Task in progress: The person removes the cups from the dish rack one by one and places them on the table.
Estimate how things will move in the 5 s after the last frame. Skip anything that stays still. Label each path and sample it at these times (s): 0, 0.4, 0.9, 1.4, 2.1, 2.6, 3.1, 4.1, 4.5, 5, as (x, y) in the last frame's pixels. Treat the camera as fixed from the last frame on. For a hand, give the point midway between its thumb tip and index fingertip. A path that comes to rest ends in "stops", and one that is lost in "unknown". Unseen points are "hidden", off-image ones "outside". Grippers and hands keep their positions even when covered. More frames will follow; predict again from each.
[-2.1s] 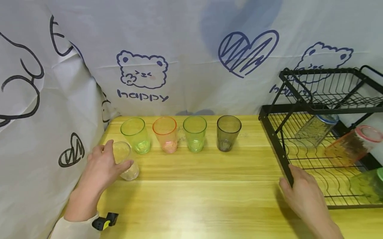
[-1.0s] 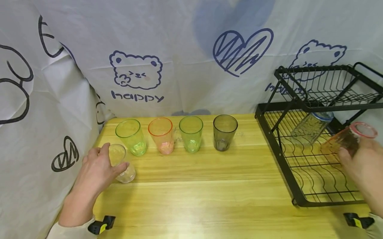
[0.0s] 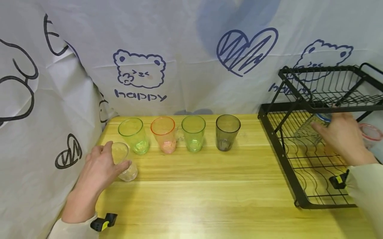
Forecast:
blue transparent cup: (311, 129) (310, 128) (310, 129) (313, 130) (314, 141) (302, 146) (276, 150) (236, 160) (232, 162) (228, 161)
left hand: (122, 149) (122, 149) (122, 149) (121, 149) (127, 145) (167, 149) (200, 153) (218, 156) (216, 157) (214, 156)
right hand: (318, 115) (312, 111) (314, 110) (317, 117) (318, 128) (309, 134) (281, 140) (249, 148) (244, 150) (241, 147)

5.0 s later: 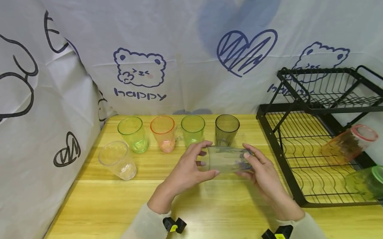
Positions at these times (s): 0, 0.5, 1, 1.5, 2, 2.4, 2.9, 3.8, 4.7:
blue transparent cup: (227, 160) (214, 160) (172, 155) (157, 157) stops
left hand: (213, 155) (207, 154) (175, 148) (161, 148) (160, 150) stops
right hand: (240, 146) (253, 149) (278, 160) (276, 165) (275, 166) (275, 165) (275, 165) (274, 165) (282, 162)

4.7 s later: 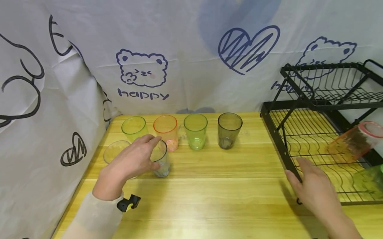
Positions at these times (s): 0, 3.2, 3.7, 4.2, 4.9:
orange transparent cup: (355, 143) hidden (351, 144) (352, 143) (334, 141)
left hand: (161, 149) (161, 148) (162, 148) (163, 146) (183, 147)

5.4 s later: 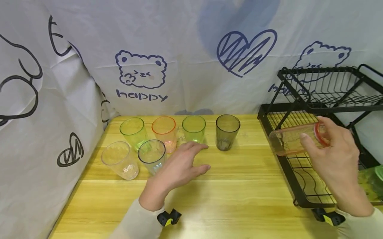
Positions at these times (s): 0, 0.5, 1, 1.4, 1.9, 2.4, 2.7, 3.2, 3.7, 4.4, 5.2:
orange transparent cup: (299, 139) (270, 147) (248, 155) (239, 156) (235, 157) (231, 157) (222, 155) (195, 151) (192, 158) stops
left hand: (207, 154) (219, 152) (222, 152) (223, 152) (222, 153) (221, 152) (215, 149) (200, 145) (197, 149) stops
right hand: (307, 126) (276, 133) (258, 140) (253, 142) (248, 144) (244, 148) (250, 149) (279, 154) (277, 163) (275, 164) (276, 166)

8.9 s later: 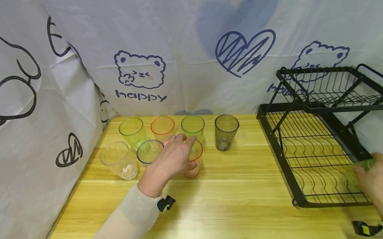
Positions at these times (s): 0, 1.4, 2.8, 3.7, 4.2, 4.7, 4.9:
short green transparent cup: hidden (314, 153) (253, 164) (235, 153) (229, 158) stops
left hand: (195, 149) (223, 140) (244, 158) (237, 149) (232, 153) stops

